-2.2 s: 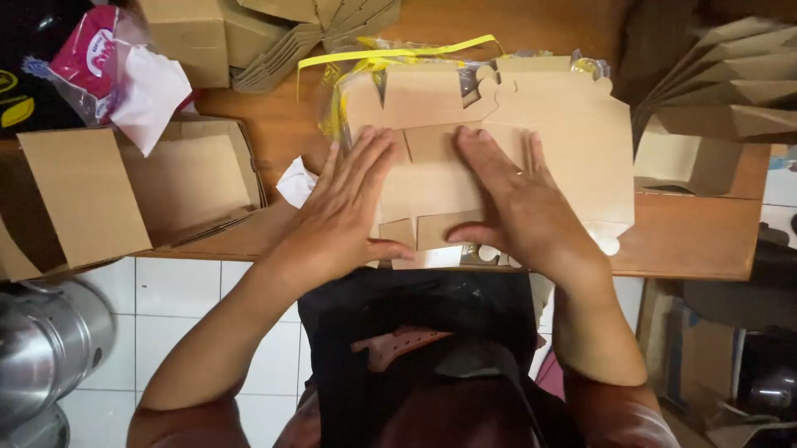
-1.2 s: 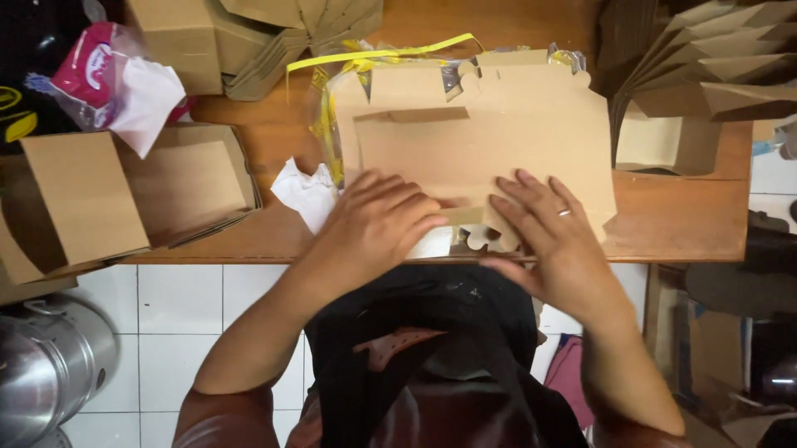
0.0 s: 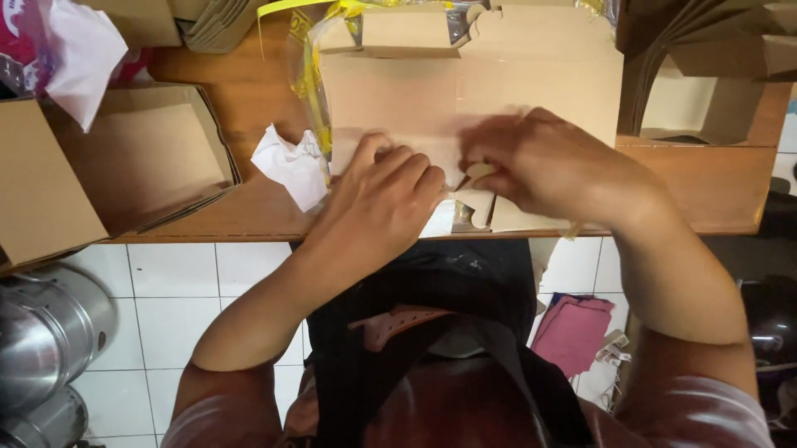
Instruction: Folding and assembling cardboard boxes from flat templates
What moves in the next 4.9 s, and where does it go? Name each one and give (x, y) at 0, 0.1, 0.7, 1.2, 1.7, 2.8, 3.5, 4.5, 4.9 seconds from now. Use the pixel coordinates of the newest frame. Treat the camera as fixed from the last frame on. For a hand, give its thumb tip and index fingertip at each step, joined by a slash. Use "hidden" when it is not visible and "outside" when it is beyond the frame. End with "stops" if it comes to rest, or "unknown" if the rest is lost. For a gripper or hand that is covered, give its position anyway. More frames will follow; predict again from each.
left hand: (442, 173)/(426, 198) (453, 188)/(433, 184) (492, 231)/(482, 182) (485, 246)/(478, 188) (494, 223)/(485, 177) (459, 196)/(476, 187) (458, 191)/(474, 184) (491, 192)/(472, 163) (490, 190)/(468, 177)
right hand: (473, 193)/(468, 172) (470, 193)/(473, 148) (469, 182)/(507, 101) (488, 186)/(504, 108) (498, 130)/(474, 82) (486, 71)/outside (474, 50)/(468, 55) (485, 117)/(493, 91) (550, 73)/(565, 19)

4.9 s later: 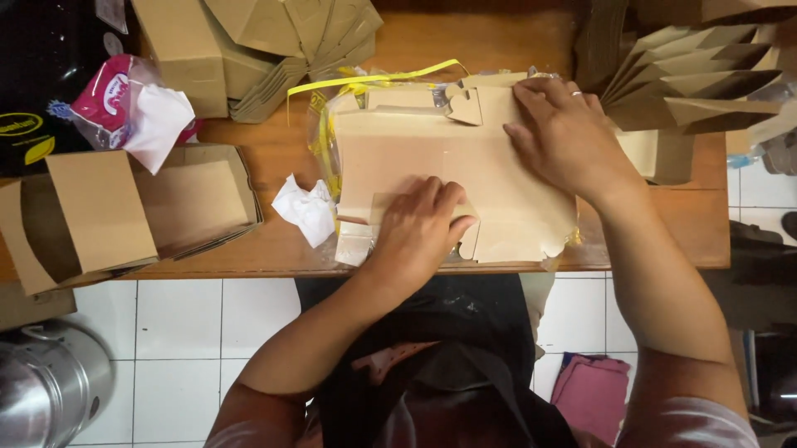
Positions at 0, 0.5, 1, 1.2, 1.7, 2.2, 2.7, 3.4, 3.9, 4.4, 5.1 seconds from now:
left hand: (473, 221)/(452, 208) (472, 221)/(454, 206) (470, 221)/(452, 203) (471, 220)/(455, 203) (472, 220)/(453, 203) (437, 206)/(415, 192) (438, 203)/(416, 194) stops
right hand: (512, 128)/(519, 90) (521, 123)/(547, 81) (530, 128)/(532, 120) (522, 128)/(537, 93) (554, 120)/(555, 124) (545, 143)/(537, 125) (534, 143)/(531, 129) (524, 185)/(533, 160) (543, 187)/(562, 165) (515, 156)/(539, 125) (502, 152)/(496, 141)

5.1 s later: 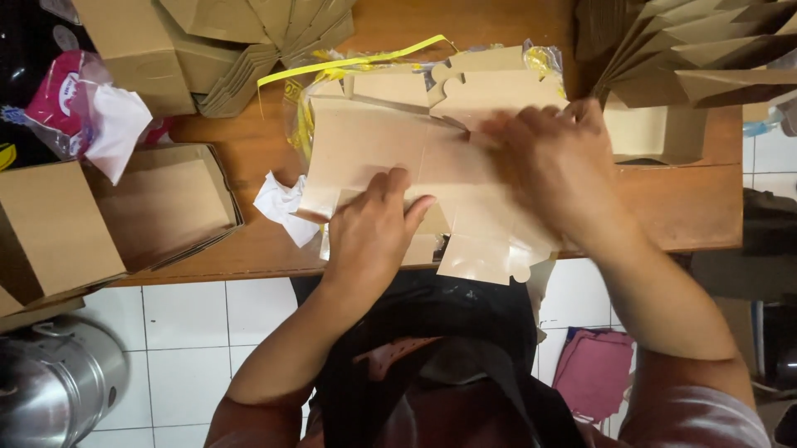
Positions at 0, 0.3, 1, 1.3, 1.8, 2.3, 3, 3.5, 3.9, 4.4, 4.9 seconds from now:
brown cardboard box template: (438, 177) (444, 177) (444, 176) (442, 175) (444, 163) stops
left hand: (433, 198)/(399, 185) (438, 199)/(437, 173) (462, 195)/(473, 146) (463, 184)/(477, 136) (483, 252)/(478, 226) (492, 243)/(498, 204) (489, 242)/(486, 210) (494, 211)/(505, 169) (497, 206)/(509, 200) (491, 207)/(504, 205) (487, 206)/(501, 190)
right hand: (495, 140)/(488, 127) (476, 194)/(490, 153) (483, 198)/(492, 144) (485, 309)/(475, 228) (512, 241)/(493, 218) (498, 208)/(508, 145) (524, 217)/(580, 120) (535, 257)/(538, 215) (539, 227)/(536, 213) (554, 228)/(532, 205) (542, 223)/(545, 222)

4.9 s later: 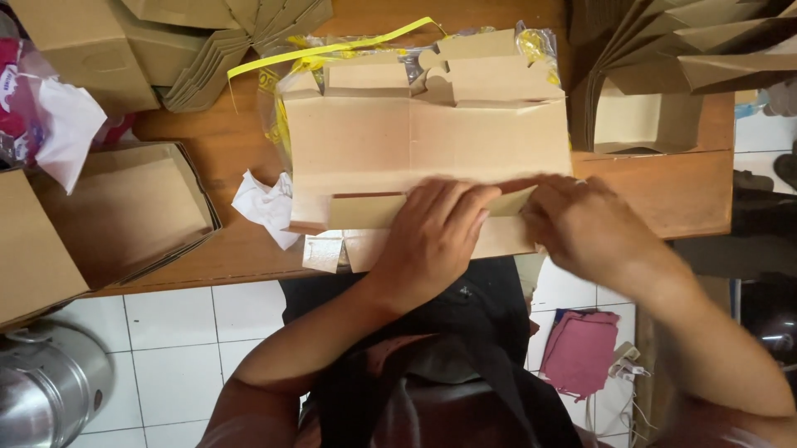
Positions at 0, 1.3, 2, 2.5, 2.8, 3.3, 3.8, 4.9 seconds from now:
brown cardboard box template: (430, 156) (432, 161) (487, 137) (454, 131) (462, 135) (461, 142) (465, 146) (469, 126)
left hand: (480, 208)/(495, 193) (502, 221)/(501, 176) (411, 211)/(424, 211) (423, 213)/(430, 212) (419, 246)/(455, 230) (402, 228)/(443, 203) (407, 244)/(400, 240) (473, 250)/(484, 213)
right hand: (536, 221)/(539, 220) (603, 185)/(636, 172) (563, 165)/(607, 114) (549, 217)/(541, 173) (530, 254)/(538, 192) (518, 259)/(520, 221) (528, 263)/(523, 238) (486, 211)/(520, 157)

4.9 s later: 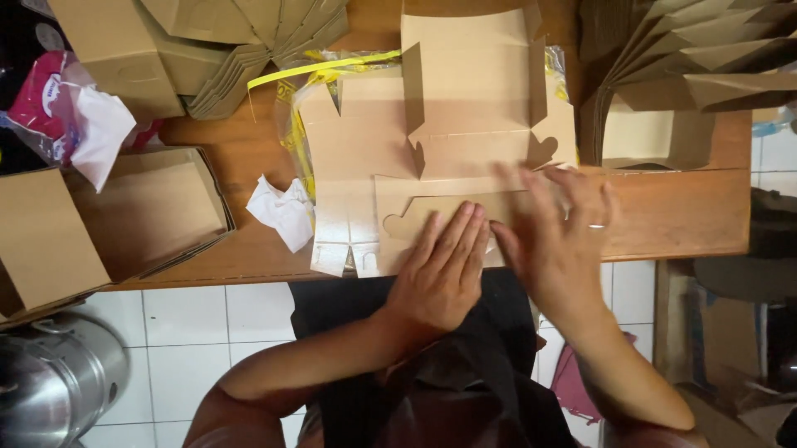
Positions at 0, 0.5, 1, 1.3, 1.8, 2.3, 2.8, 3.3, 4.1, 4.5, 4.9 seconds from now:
brown cardboard box template: (476, 139) (476, 144) (476, 156) (475, 172) (480, 174) (481, 183) (493, 174) (490, 150) (481, 141) (486, 149) (481, 222)
left hand: (476, 261)/(489, 225) (452, 271)/(435, 227) (385, 247)/(413, 225) (412, 256)/(434, 246) (416, 237)/(419, 200) (410, 269)/(422, 212) (442, 210)/(426, 180) (445, 179)/(378, 131) (447, 243)/(436, 189) (414, 218)/(375, 162) (385, 245)/(413, 214)
right hand: (490, 223)/(524, 171) (516, 236)/(586, 143) (546, 254)/(536, 252) (559, 238)/(513, 220) (550, 256)/(528, 202) (582, 265)/(538, 209) (550, 225)/(554, 213) (527, 187)/(583, 129) (501, 235)/(508, 207) (560, 222)/(610, 170) (575, 240)/(583, 258)

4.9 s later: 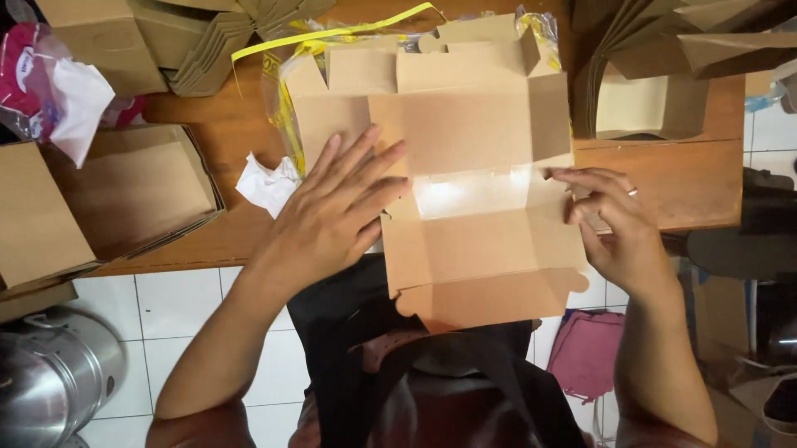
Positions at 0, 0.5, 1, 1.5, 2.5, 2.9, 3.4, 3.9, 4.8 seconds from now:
brown cardboard box template: (476, 193) (484, 195) (490, 124) (488, 110) (484, 112) (485, 112) (485, 108) (486, 111) (465, 188)
left hand: (379, 219)/(407, 185) (388, 198)/(431, 175) (434, 176)/(398, 182) (486, 205)/(498, 169) (444, 168)/(438, 182) (459, 193)/(466, 144) (453, 202)/(447, 148) (417, 172)/(363, 100) (407, 229)/(426, 167)
right hand: (571, 209)/(578, 227) (536, 194)/(553, 212) (526, 173)/(552, 140) (518, 171)/(554, 142) (503, 221)/(534, 160) (456, 232)/(483, 164) (462, 240)/(490, 161) (547, 168)/(618, 105) (542, 215)/(540, 152)

